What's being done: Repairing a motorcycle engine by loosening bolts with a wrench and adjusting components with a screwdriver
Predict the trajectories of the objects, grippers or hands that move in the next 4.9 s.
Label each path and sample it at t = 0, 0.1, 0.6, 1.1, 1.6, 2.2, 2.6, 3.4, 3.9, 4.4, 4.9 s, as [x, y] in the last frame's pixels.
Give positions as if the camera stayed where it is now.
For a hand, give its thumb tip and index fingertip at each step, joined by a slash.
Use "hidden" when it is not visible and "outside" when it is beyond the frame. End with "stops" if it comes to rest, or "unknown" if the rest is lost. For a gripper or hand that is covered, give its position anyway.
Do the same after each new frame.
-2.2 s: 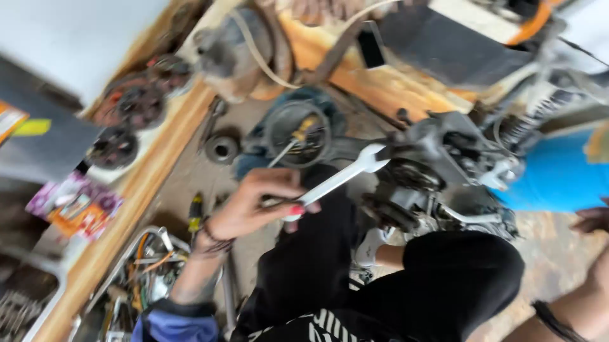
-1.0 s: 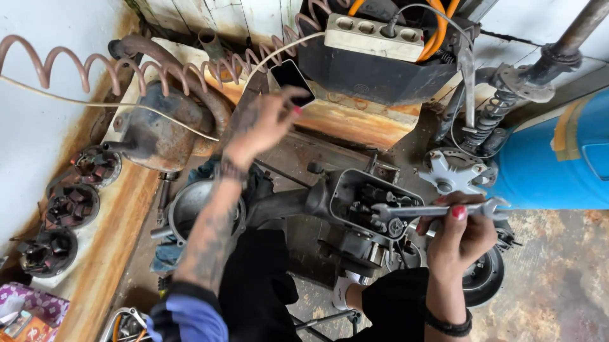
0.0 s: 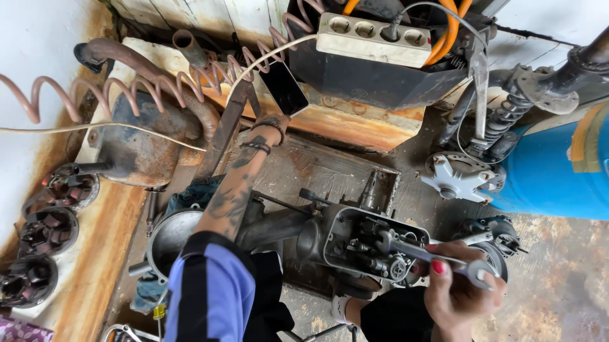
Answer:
silver open-ended wrench: [433, 258] [426, 254] [419, 258] [424, 271] [422, 272] [416, 257] [417, 245] [422, 241] [398, 217] [422, 251] [420, 273]
left hand: [279, 129]/[287, 120] [289, 136]/[289, 121] [334, 192]/[344, 180] [380, 247]/[387, 237] [393, 271]/[402, 264] [393, 265]/[398, 248] [395, 257]/[397, 236] [396, 252]/[393, 234] [393, 239]/[387, 234] [406, 263]/[411, 244] [399, 274]/[419, 264]
right hand: [438, 263]/[455, 266] [429, 262]/[454, 260] [424, 264]/[422, 261] [436, 279]/[435, 269] [442, 263]/[427, 260] [425, 237]/[421, 261] [427, 222]/[418, 247] [464, 224]/[438, 224] [419, 164]/[417, 191] [476, 215]/[455, 234] [487, 274]/[466, 282]

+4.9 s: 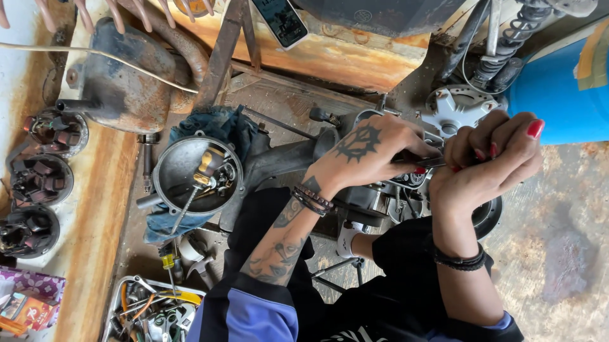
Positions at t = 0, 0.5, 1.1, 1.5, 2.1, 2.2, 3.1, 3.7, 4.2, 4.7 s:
silver open-ended wrench: [445, 160] [432, 153] [428, 138] [408, 128] [419, 128] [424, 131] [451, 159] [424, 160] [416, 126] [433, 116]
left hand: [418, 173]/[440, 159] [415, 168]/[418, 158] [412, 158]/[414, 146] [408, 148]/[397, 147] [412, 155]/[400, 146] [414, 157]/[409, 144] [426, 172]/[428, 155] [411, 176]/[420, 162] [411, 146]/[402, 133] [417, 157]/[408, 145]
right hand: [528, 128]/[498, 151] [512, 111]/[477, 136] [482, 71]/[465, 101] [439, 49]/[425, 83] [460, 52]/[445, 87] [468, 66]/[453, 91] [548, 122]/[513, 135] [495, 123]/[462, 139] [450, 51]/[439, 78] [472, 71]/[451, 50]

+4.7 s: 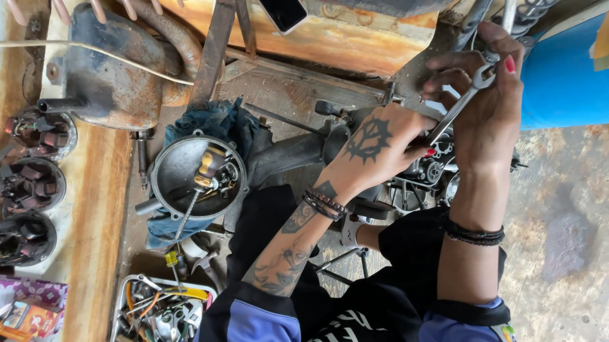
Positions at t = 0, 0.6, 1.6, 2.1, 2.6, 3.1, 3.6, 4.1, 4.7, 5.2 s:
silver open-ended wrench: [455, 110] [454, 106] [456, 97] [450, 116] [509, 160] [476, 172] [462, 170] [471, 154] [481, 141] [437, 113]
left hand: [434, 153]/[424, 140] [440, 142]/[439, 128] [468, 125]/[462, 109] [448, 110]/[454, 90] [438, 133]/[442, 128] [420, 133]/[427, 123] [425, 144]/[430, 133] [423, 162]/[433, 155] [444, 168]/[452, 155] [460, 134]/[448, 110]
right hand: [508, 62]/[480, 37] [463, 112]/[452, 99] [470, 137]/[461, 114] [447, 161]/[456, 128] [532, 171]/[546, 167] [510, 148]/[505, 167] [500, 147]/[501, 172] [490, 125]/[497, 147] [516, 121]/[485, 122] [446, 163]/[457, 112]

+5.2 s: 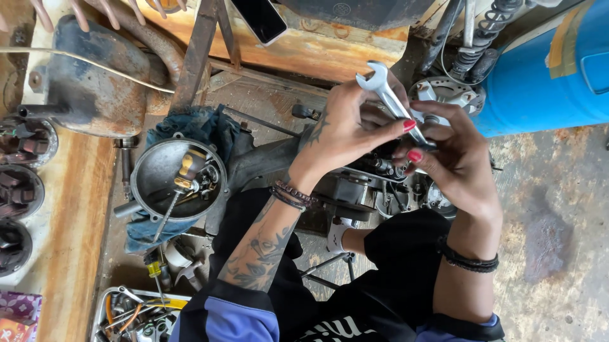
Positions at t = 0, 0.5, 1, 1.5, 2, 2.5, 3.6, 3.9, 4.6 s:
silver open-ended wrench: [397, 109] [458, 137] [433, 135] [432, 139] [428, 147] [425, 146] [403, 124] [413, 149] [433, 158]
left hand: [415, 127]/[406, 105] [410, 149]/[413, 133] [395, 158]/[401, 144] [397, 159]/[407, 145] [398, 163]/[412, 148] [395, 163]/[403, 151] [396, 152]/[384, 131] [394, 159]/[395, 145] [410, 166]/[413, 156]
right hand: [409, 156]/[416, 109] [498, 134]/[489, 131] [454, 113]/[459, 128] [456, 114]/[453, 132] [444, 122]/[452, 133] [442, 119]/[448, 138] [432, 50]/[424, 80] [473, 113]/[451, 138] [522, 123]/[494, 127]

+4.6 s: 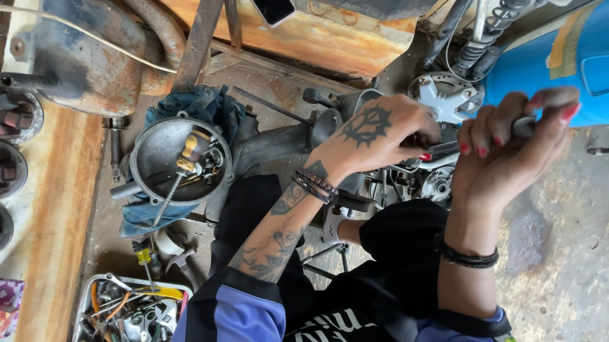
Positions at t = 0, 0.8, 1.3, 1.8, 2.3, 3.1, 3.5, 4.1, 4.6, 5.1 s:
silver open-ended wrench: [457, 147] [451, 149] [449, 134] [443, 126] [445, 129] [430, 120] [426, 111] [425, 114] [440, 102] [432, 140]
left hand: [426, 156]/[431, 146] [409, 152]/[417, 136] [415, 149]/[415, 141] [418, 151]/[412, 133] [420, 151]/[413, 140] [410, 146]/[410, 117] [413, 144]/[405, 120] [412, 142]/[408, 120] [432, 134]/[422, 108] [416, 68]/[421, 56]
right hand: [566, 112]/[529, 116] [561, 119]/[512, 140] [546, 84]/[503, 112] [525, 59]/[492, 92] [530, 67]/[496, 96] [497, 48]/[471, 73] [471, 31]/[450, 57] [463, 28]/[449, 56] [490, 13]/[464, 36] [523, 119]/[494, 124]

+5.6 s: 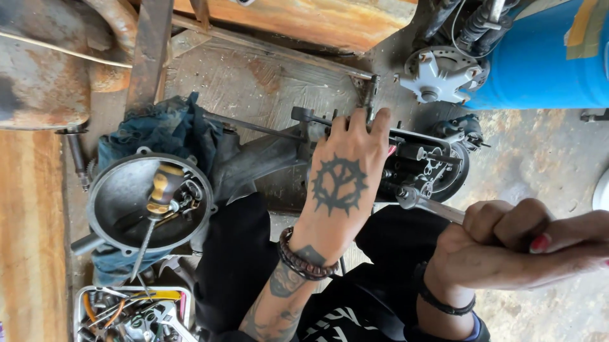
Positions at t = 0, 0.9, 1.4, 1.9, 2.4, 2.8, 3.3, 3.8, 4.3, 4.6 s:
silver open-ended wrench: [455, 216] [451, 173] [447, 170] [447, 209] [449, 210] [445, 214] [430, 225] [433, 218] [451, 199] [448, 214]
left hand: [384, 141]/[382, 118] [383, 138]/[378, 121] [381, 137]/[379, 114] [380, 132]/[379, 113] [392, 143]/[379, 115] [386, 135]/[381, 113] [388, 124]/[382, 116] [375, 130]/[384, 115] [363, 134]/[378, 112] [366, 133]/[381, 112]
right hand: [587, 256]/[541, 242] [567, 109]/[520, 137] [549, 105]/[507, 138] [580, 239]/[528, 243] [576, 242]/[529, 240] [564, 263]/[516, 256] [518, 308]/[484, 286] [538, 281]/[495, 258] [587, 201]/[542, 215] [574, 259]/[524, 250]

